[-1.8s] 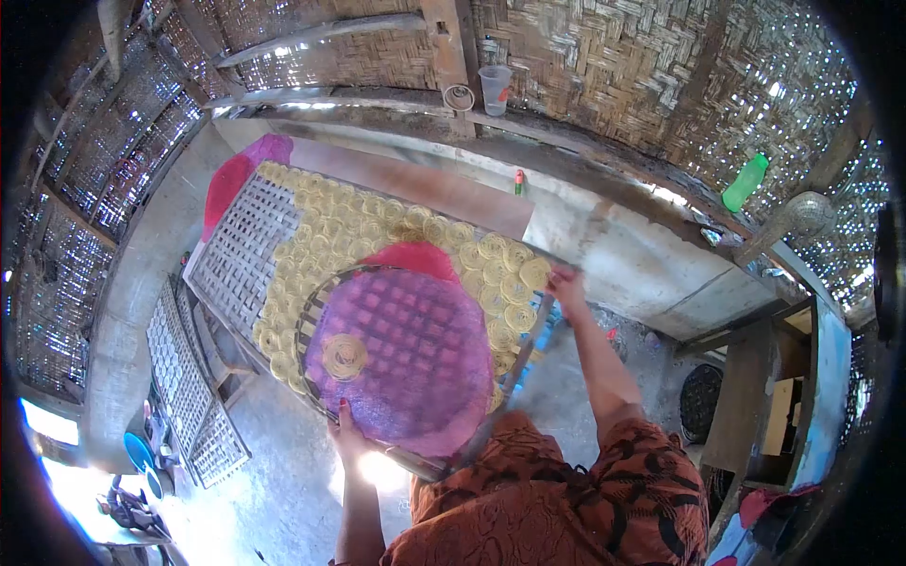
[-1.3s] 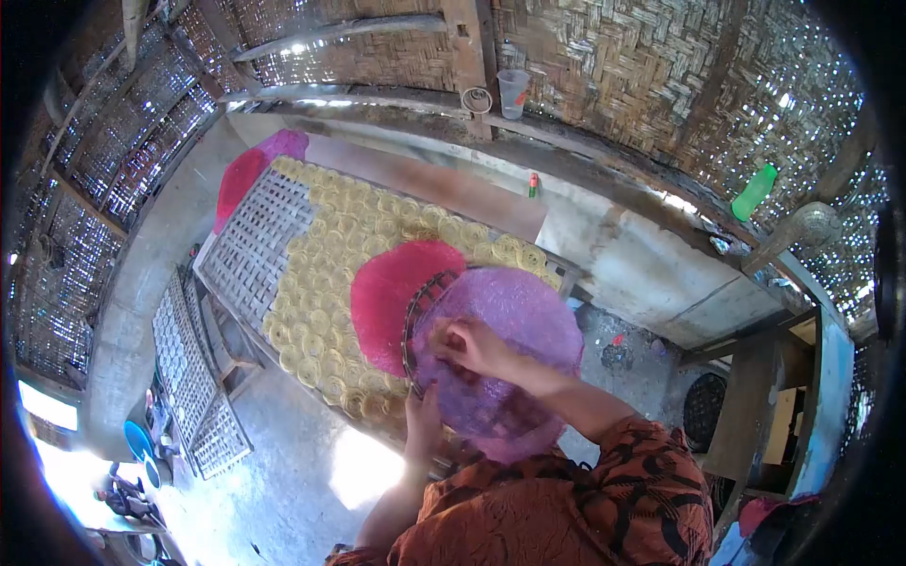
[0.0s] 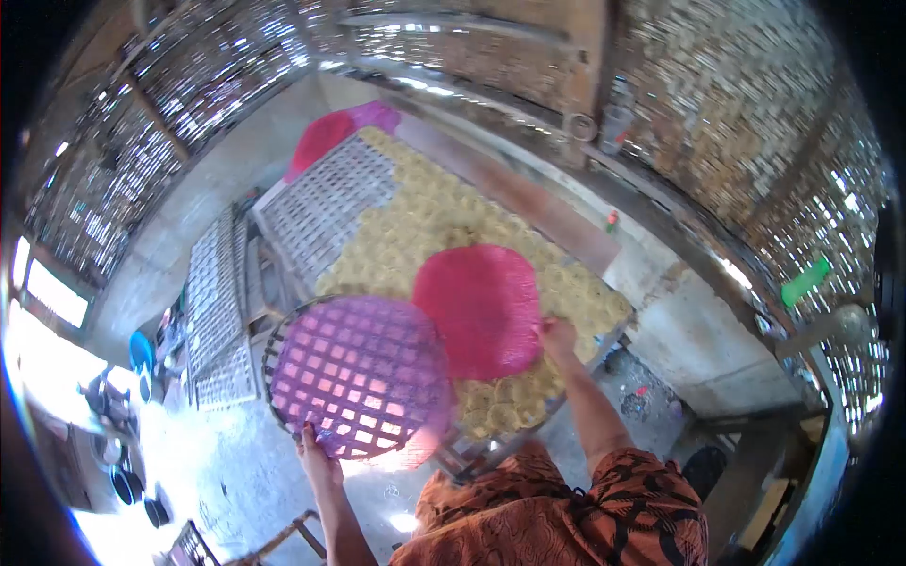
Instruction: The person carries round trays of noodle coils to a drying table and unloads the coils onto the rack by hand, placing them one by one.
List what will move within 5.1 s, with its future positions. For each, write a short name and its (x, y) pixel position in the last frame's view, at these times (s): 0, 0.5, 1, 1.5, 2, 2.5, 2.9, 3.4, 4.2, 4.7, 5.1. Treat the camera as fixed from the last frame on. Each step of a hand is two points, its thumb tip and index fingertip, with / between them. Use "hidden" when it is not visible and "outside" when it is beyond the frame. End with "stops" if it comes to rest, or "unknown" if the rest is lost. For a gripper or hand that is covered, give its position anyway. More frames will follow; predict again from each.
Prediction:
round woven tray with purple liner: (357, 376) (346, 389) (280, 453) (202, 441) (212, 414) (215, 315) hidden hidden hidden hidden hidden
red round mesh liner: (477, 311) (368, 231) (243, 478) (175, 453) (187, 414) (199, 318) hidden hidden hidden hidden hidden
left hand: (307, 426)/(306, 414) (300, 441)/(307, 436) (248, 521)/(247, 516) (185, 492)/(184, 492) (162, 435)/(171, 443) (137, 448)/(142, 454) (133, 485)/(137, 488) (155, 562)/outside unknown
right hand: (534, 327)/(544, 327) (356, 275)/(364, 275) (274, 506)/(261, 513) (153, 393)/(150, 384) (176, 376)/(177, 382) (195, 325)/(201, 328) (184, 397)/(189, 397) outside unknown

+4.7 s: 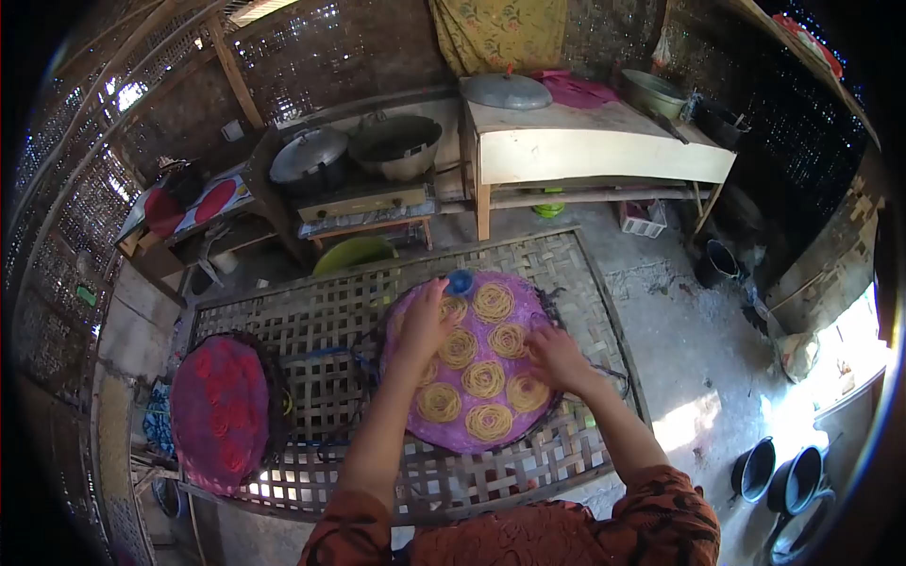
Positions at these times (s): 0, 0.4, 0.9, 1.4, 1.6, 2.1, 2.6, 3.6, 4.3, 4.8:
round woven tray with purple liner: (473, 362) (473, 362) (473, 362) (468, 362) (470, 363) (469, 367) (480, 362) (186, 541) outside outside
pink round plastic liner: (471, 361) (471, 361) (471, 361) (468, 361) (468, 362) (469, 365) (480, 359) (185, 539) outside outside
small blue ring mould: (459, 283) (462, 284) (476, 249) (533, 259) (533, 259) (533, 259) (533, 259) (533, 259) hidden hidden
yellow noodle coil: (408, 327) (408, 327) (408, 327) (410, 326) (410, 326) (409, 329) (405, 317) (162, 549) outside hidden
yellow noodle coil: (450, 308) (450, 308) (450, 308) (446, 308) (447, 308) (446, 311) (449, 299) (144, 525) outside hidden
yellow noodle coil: (491, 301) (491, 301) (491, 301) (491, 300) (492, 302) (491, 304) (498, 291) (133, 507) outside hidden
yellow noodle coil: (423, 368) (423, 368) (423, 368) (414, 366) (415, 367) (414, 368) (416, 358) (198, 563) outside hidden
yellow noodle coil: (456, 347) (456, 347) (456, 347) (456, 346) (457, 347) (455, 349) (463, 335) (174, 535) outside hidden
yellow noodle coil: (510, 340) (510, 340) (510, 340) (509, 340) (510, 341) (510, 342) (523, 324) (167, 506) (185, 564) (134, 554)
yellow noodle coil: (437, 402) (437, 402) (437, 402) (438, 402) (438, 401) (438, 403) (450, 393) (231, 565) outside outside
yellow noodle coil: (483, 378) (483, 378) (483, 378) (483, 378) (484, 379) (482, 380) (501, 365) (198, 537) outside (124, 538)
yellow noodle coil: (527, 392) (527, 392) (527, 392) (526, 390) (526, 391) (527, 391) (553, 372) (208, 516) (202, 556) (146, 546)
yellow noodle coil: (488, 420) (488, 420) (488, 420) (489, 421) (489, 422) (488, 421) (515, 410) (249, 543) outside (165, 560)
left hand: (452, 312)/(446, 287) (460, 311)/(453, 293) (456, 321)/(453, 300) (389, 373)/(371, 350) (373, 399)/(365, 404) (384, 384)/(373, 378) (376, 361)/(387, 355) outside outside unknown
right hand: (530, 359)/(530, 336) (556, 275)/(569, 251) (479, 239)/(473, 239) (558, 346)/(561, 330) (584, 342)/(586, 339) (555, 359)/(564, 353) (571, 328)/(570, 324) (209, 556)/(199, 552) outside (120, 530)/(120, 531)

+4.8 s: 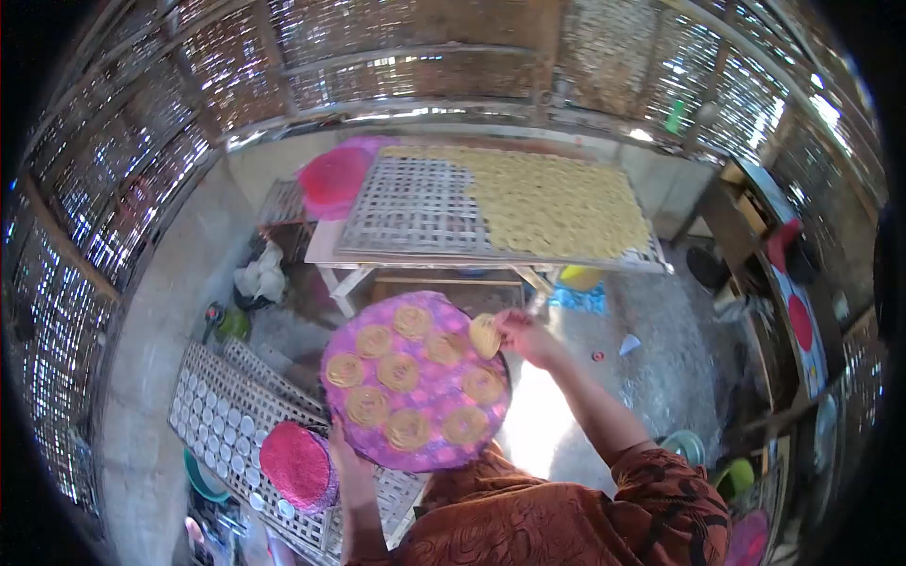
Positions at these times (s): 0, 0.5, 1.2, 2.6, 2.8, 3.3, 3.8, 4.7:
round woven tray with purple liner: (416, 382) (283, 269) (291, 247) (308, 232) (297, 240) (288, 228) (307, 222) (326, 206)
pink round plastic liner: (416, 381) (283, 267) (290, 245) (309, 231) (297, 239) (288, 227) (307, 221) (326, 205)
yellow noodle coil: (344, 369) (236, 259) (249, 235) (271, 218) (254, 227) (249, 214) (269, 210) (291, 193)
yellow noodle coil: (374, 341) (252, 245) (266, 228) (290, 213) (274, 224) (267, 214) (289, 207) (322, 187)
yellow noodle coil: (412, 321) (272, 229) (285, 214) (312, 205) (332, 183) (352, 199) hidden hidden
yellow noodle coil: (368, 406) (256, 288) (265, 259) (283, 241) (269, 253) (265, 239) (282, 233) (301, 215)
yellow noodle coil: (398, 372) (272, 268) (284, 249) (307, 234) (292, 245) (285, 234) (334, 191) hidden
yellow noodle coil: (444, 347) (296, 244) (312, 221) hidden (350, 214) stops
yellow noodle coil: (408, 430) (287, 305) (293, 276) (309, 260) (295, 271) (292, 255) (307, 251) (324, 233)
yellow noodle coil: (484, 335) (355, 217) hidden hidden hidden (340, 214) stops
yellow noodle coil: (483, 383) (327, 259) (332, 238) (348, 224) (337, 231) (326, 217) (344, 213) (361, 197)
yellow noodle coil: (464, 424) (327, 297) (333, 273) (346, 259) (336, 269) (327, 253) (344, 249) (359, 233)
left hand: (337, 418)/(352, 402) (235, 300)/(244, 296) (247, 272)/(252, 267) (264, 249)/(270, 248) (251, 262)/(257, 260) (248, 249)/(253, 247) (265, 241)/(270, 240) (283, 219)/(290, 218)
right hand: (500, 322)/(497, 321) (362, 208)/(361, 211) (318, 214)/(316, 213) (312, 209)/(312, 207) (343, 176)/(342, 176) (357, 193)/(353, 187) (337, 175)/(335, 177) (326, 179)/(325, 179)

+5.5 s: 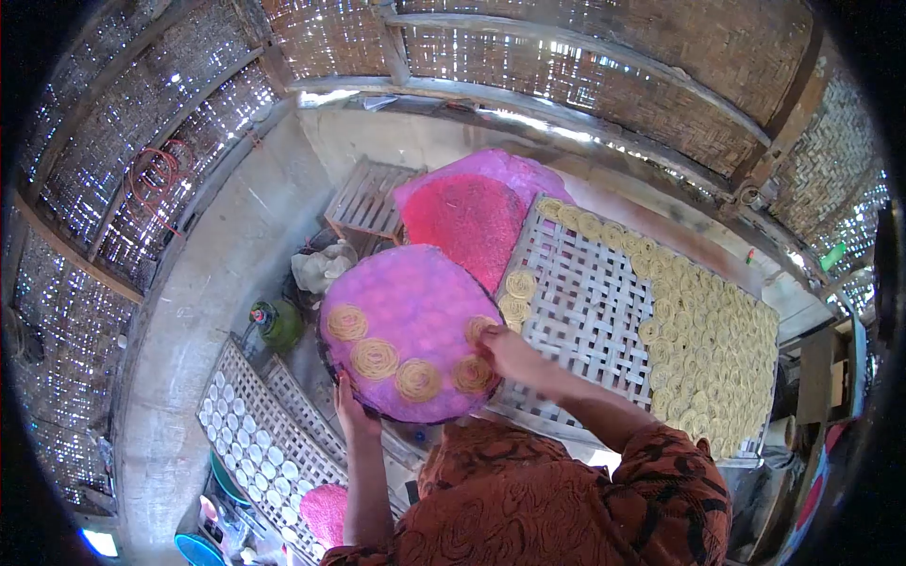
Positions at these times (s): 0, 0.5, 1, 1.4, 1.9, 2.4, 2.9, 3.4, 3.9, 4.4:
round woven tray with purple liner: (412, 337) (380, 359) (378, 371) (376, 375) (400, 363) (400, 356) (369, 359) (392, 351) (379, 354) (429, 336)
pink round plastic liner: (412, 334) (380, 356) (378, 370) (376, 372) (400, 361) (400, 354) (369, 356) (392, 349) (379, 352) (429, 333)
yellow noodle coil: (347, 323) (311, 351) (311, 362) (309, 363) (332, 351) (337, 347) (300, 353) (326, 340) (313, 347) (365, 324)
yellow noodle coil: (374, 358) (341, 386) (341, 397) (339, 399) (363, 387) (370, 384) (335, 387) (359, 378) (345, 383) (401, 363)
yellow noodle coil: (416, 379) (383, 401) (384, 412) (383, 415) (408, 403) (413, 398) (381, 400) (404, 394) (391, 397) (443, 383)
yellow noodle coil: (481, 333) (526, 348) (506, 397) (500, 392) (508, 392) stops
yellow noodle coil: (471, 374) (437, 397) (437, 411) (435, 414) (458, 405) (461, 391) (522, 363) (514, 362) (514, 365) (522, 368)
left hand: (341, 373)/(348, 360) (312, 402)/(316, 388) (311, 415)/(314, 399) (312, 417)/(314, 400) (333, 408)/(334, 393) (340, 402)/(341, 387) (310, 409)/(309, 395) (329, 396)/(327, 386) (316, 404)/(313, 393) (370, 385)/(365, 371)
right hand: (488, 355)/(480, 345) (537, 347)/(542, 340) (521, 403)/(528, 394) (511, 394)/(518, 384) (462, 418)/(464, 409) (457, 399)/(461, 392) (536, 359)/(533, 353) (519, 364)/(531, 353) (525, 356)/(523, 349) (447, 400)/(449, 392)

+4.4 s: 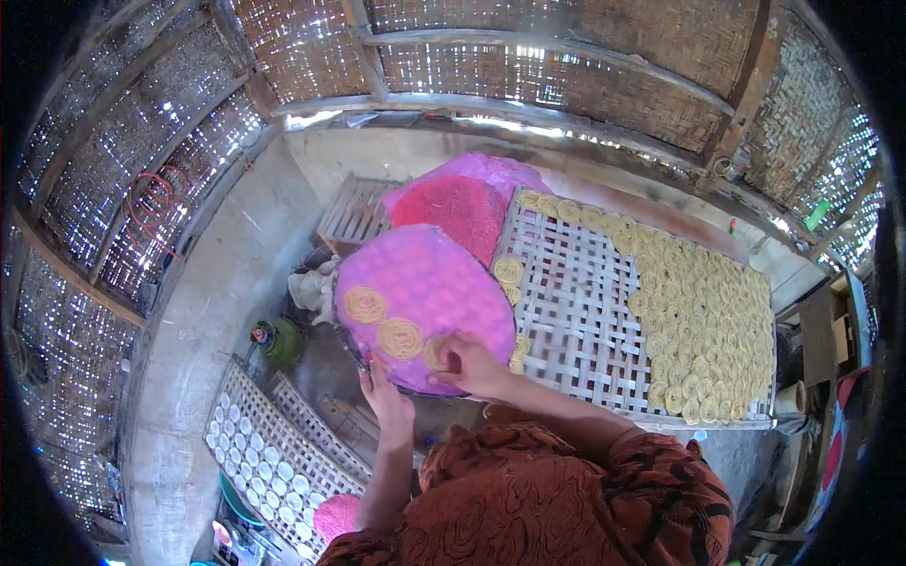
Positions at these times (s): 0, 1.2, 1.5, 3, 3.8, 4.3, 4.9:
round woven tray with purple liner: (423, 311) (450, 323) (453, 337) (386, 318) (410, 311) (341, 357) (399, 335)
pink round plastic liner: (423, 308) (450, 323) (454, 340) (384, 326) (435, 279) (422, 184) (443, 216)
yellow noodle coil: (364, 304) (393, 292) (392, 303) (533, 264) (498, 245) (449, 221) (449, 221)
yellow noodle coil: (399, 337) (416, 341) (474, 299) (528, 298) stops
yellow noodle coil: (440, 354) hidden hidden (515, 330) (515, 330) (515, 330) hidden
yellow noodle coil: hidden hidden hidden hidden hidden (318, 309) (390, 274)
yellow noodle coil: hidden hidden hidden hidden hidden (356, 313) (431, 299)
yellow noodle coil: hidden hidden hidden hidden hidden (300, 337) (367, 300)
yellow noodle coil: hidden hidden hidden hidden (352, 301) (283, 372) (339, 329)
yellow noodle coil: hidden hidden hidden hidden hidden (354, 349) (419, 331)
left hand: (372, 360)/(367, 351) (385, 365)/(391, 349) (383, 370)/(383, 363) (323, 363)/(323, 356) (357, 353)/(355, 346) (294, 420)/(299, 407) (335, 386)/(340, 376)
right hand: (445, 368)/(447, 359) (441, 356)/(433, 346) (497, 296)/(493, 290) (542, 268)/(540, 263) (447, 257)/(445, 258) (424, 175)/(410, 163) (394, 287)/(397, 273)

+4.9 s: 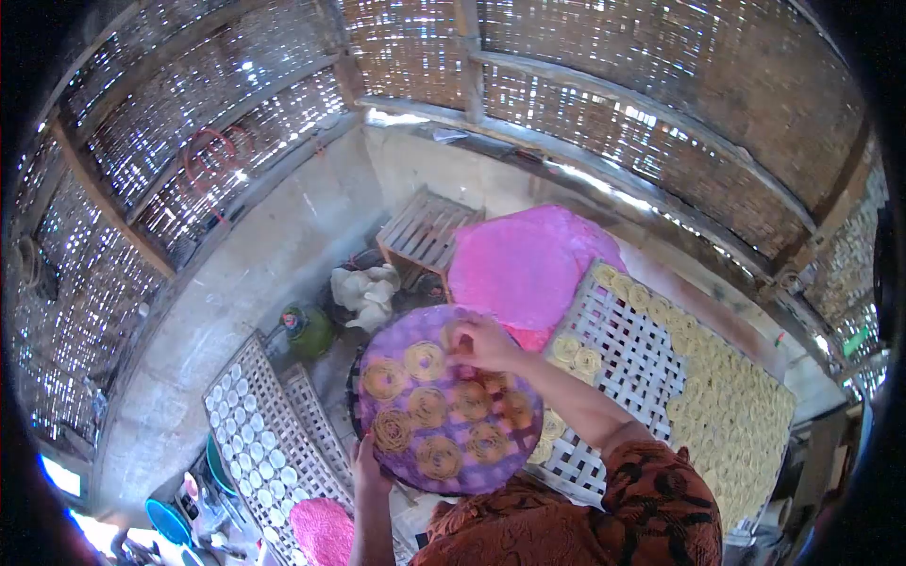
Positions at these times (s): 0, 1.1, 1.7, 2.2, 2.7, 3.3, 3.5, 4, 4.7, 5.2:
round woven tray with purple liner: (446, 400) (498, 367) (502, 371) (535, 370) (552, 382) (557, 378) (579, 380) (522, 386) (539, 348) (546, 362)
yellow noodle coil: (491, 376) (544, 346) (605, 311) (598, 298) (598, 298) hidden hidden hidden hidden hidden
yellow noodle coil: (425, 361) (481, 327) (488, 331) (528, 330) (570, 323) (605, 290) stops
yellow noodle coil: (385, 378) (443, 334) (449, 336) (492, 331) (512, 341) (520, 339) (552, 334) (617, 328) (622, 341) (622, 341)
yellow noodle coil: (469, 402) (518, 369) (519, 375) (554, 374) (570, 389) (577, 386) (566, 389) (538, 395) (558, 345) (565, 356)
left hand: (367, 435)/(374, 425) (419, 382)/(423, 372) (425, 379)/(428, 370) (466, 372)/(471, 365) (485, 379)/(488, 373) (493, 377)/(499, 370) (525, 375)/(528, 365) (436, 388)/(452, 383) (459, 360)/(463, 352) (475, 369)/(476, 359)
right hand: (455, 353)/(462, 338) (558, 347)/(560, 336) (618, 305)/(615, 304) (565, 316)/(568, 301) (579, 317)/(577, 314) (589, 301)/(591, 292) (542, 353)/(553, 343) (630, 329)/(630, 324) (561, 367)/(571, 358) (571, 361)/(571, 355)

